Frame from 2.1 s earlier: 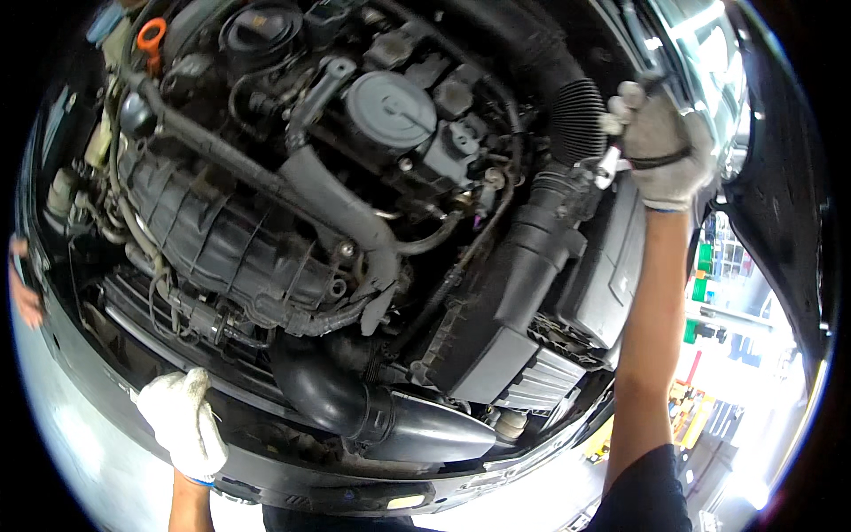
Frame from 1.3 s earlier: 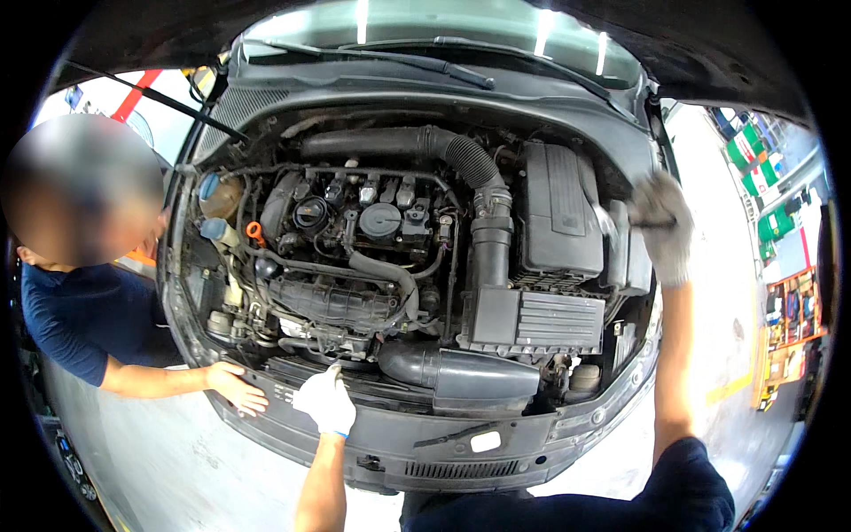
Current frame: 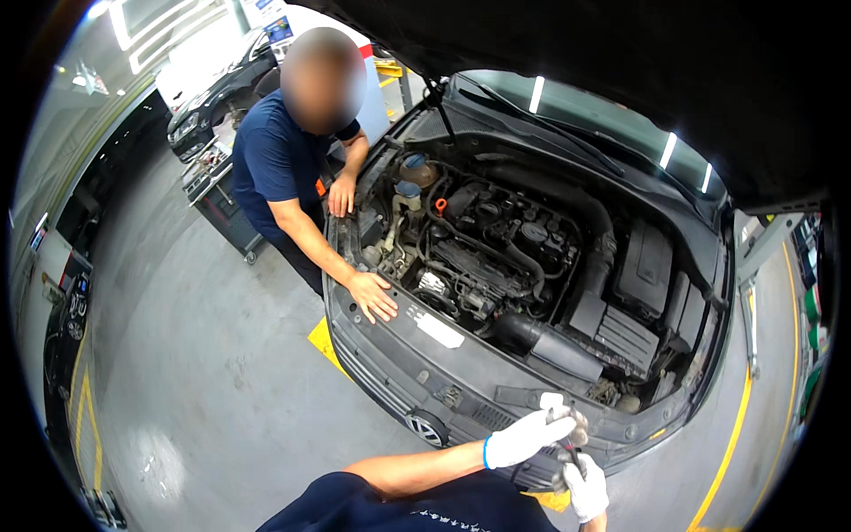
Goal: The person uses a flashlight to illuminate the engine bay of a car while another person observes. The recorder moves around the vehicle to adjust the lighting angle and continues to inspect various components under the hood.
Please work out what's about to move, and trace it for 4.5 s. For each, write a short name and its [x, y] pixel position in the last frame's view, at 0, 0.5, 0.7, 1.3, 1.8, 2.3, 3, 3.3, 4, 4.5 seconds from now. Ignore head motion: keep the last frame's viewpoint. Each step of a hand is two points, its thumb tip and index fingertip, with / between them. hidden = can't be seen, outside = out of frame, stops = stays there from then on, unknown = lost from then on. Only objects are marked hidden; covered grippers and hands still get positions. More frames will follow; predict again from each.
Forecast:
black handheld flashlight: [528, 398] [528, 398] [528, 398] [545, 399] [570, 427] [525, 485] [542, 497] [582, 513] [537, 396] [520, 310]
slip-joint pliers with black and red handles: [572, 451] [581, 450] [574, 445] [595, 487] [600, 493] [617, 515] [608, 511] [600, 516] [639, 420] [620, 399]
left hand: [567, 423]/[581, 423] [570, 438]/[580, 434] [576, 432]/[590, 423] [531, 418]/[543, 386] [559, 451]/[557, 447] [533, 484]/[531, 482] [549, 510]/[543, 503] [581, 531]/[571, 517] [523, 424]/[512, 398] [509, 331]/[496, 305]
right hand: [564, 469]/[568, 452] [584, 463]/[581, 461] [555, 460]/[557, 450] [581, 491]/[590, 473] [591, 498]/[599, 483] [616, 512]/[620, 504] [607, 509]/[609, 502] [598, 512]/[604, 501] [626, 413]/[624, 414] [623, 397]/[623, 386]

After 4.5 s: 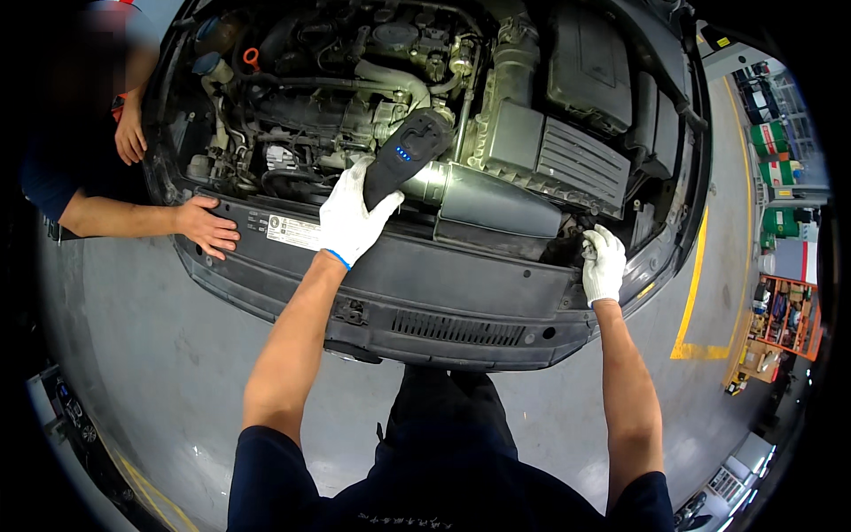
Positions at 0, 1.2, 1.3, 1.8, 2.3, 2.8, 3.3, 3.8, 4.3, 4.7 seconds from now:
black handheld flashlight: [403, 157] [397, 188] [399, 192] [386, 172] [363, 158] [370, 139] [374, 133] [379, 134] stops
left hand: [396, 196]/[363, 162] [382, 200]/[359, 168] [382, 201]/[362, 170] [390, 192]/[362, 171] [385, 188]/[351, 163] [390, 179]/[359, 165] [392, 177]/[358, 162] stops

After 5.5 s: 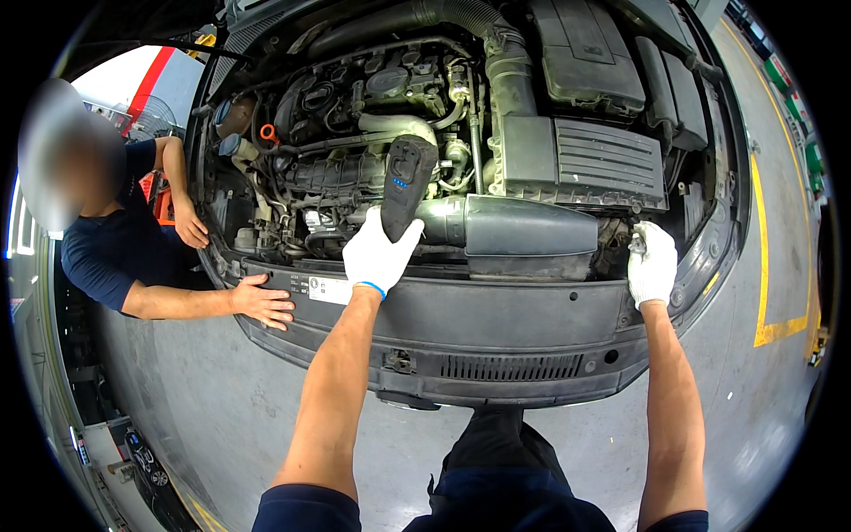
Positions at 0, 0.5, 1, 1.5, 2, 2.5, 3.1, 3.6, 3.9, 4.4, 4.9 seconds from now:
slip-joint pliers with black and red handles: [637, 243] [637, 243] [637, 243] [638, 244] [636, 244] hidden hidden [637, 244] [641, 245] [553, 317] [536, 302]

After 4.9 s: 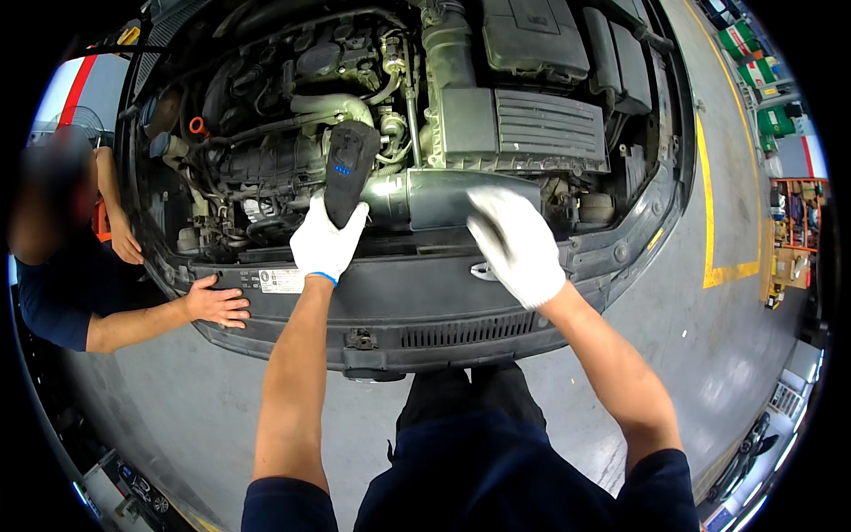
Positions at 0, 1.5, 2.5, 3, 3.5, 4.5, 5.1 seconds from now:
black handheld flashlight: [347, 172] [348, 192] [349, 192] [351, 192] stops
left hand: [364, 207]/[333, 198] [359, 220]/[330, 206] [359, 220]/[332, 207] [361, 221]/[332, 207] [365, 220]/[333, 206] stops
right hand: [469, 232]/[473, 200] [384, 129]/[403, 140] [383, 129]/[401, 141] [383, 127]/[399, 140] [386, 129]/[412, 124] stops

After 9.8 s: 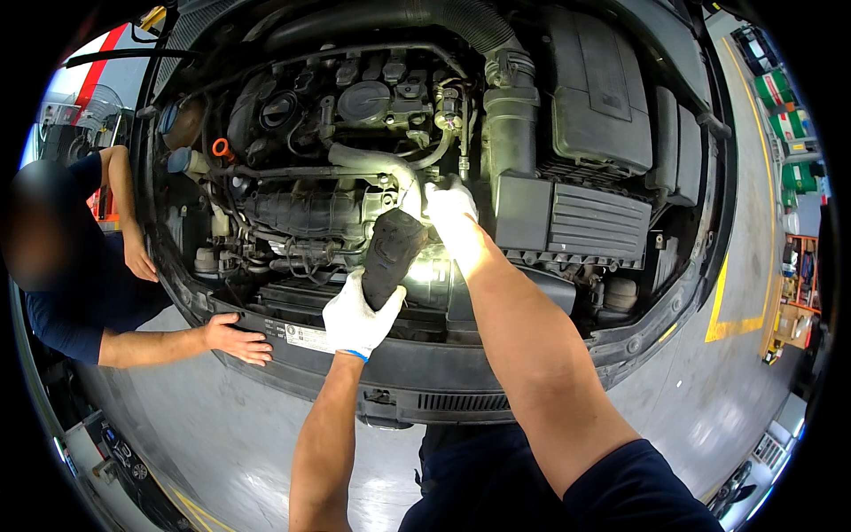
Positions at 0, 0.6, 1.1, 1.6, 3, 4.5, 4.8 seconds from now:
black handheld flashlight: [390, 257] [400, 245] [409, 240] [401, 245] [392, 253] stops
right hand: [426, 185]/[450, 180] [436, 207]/[433, 203] [555, 223]/[551, 208] [604, 307]/[603, 293] [598, 314]/[594, 305] stops

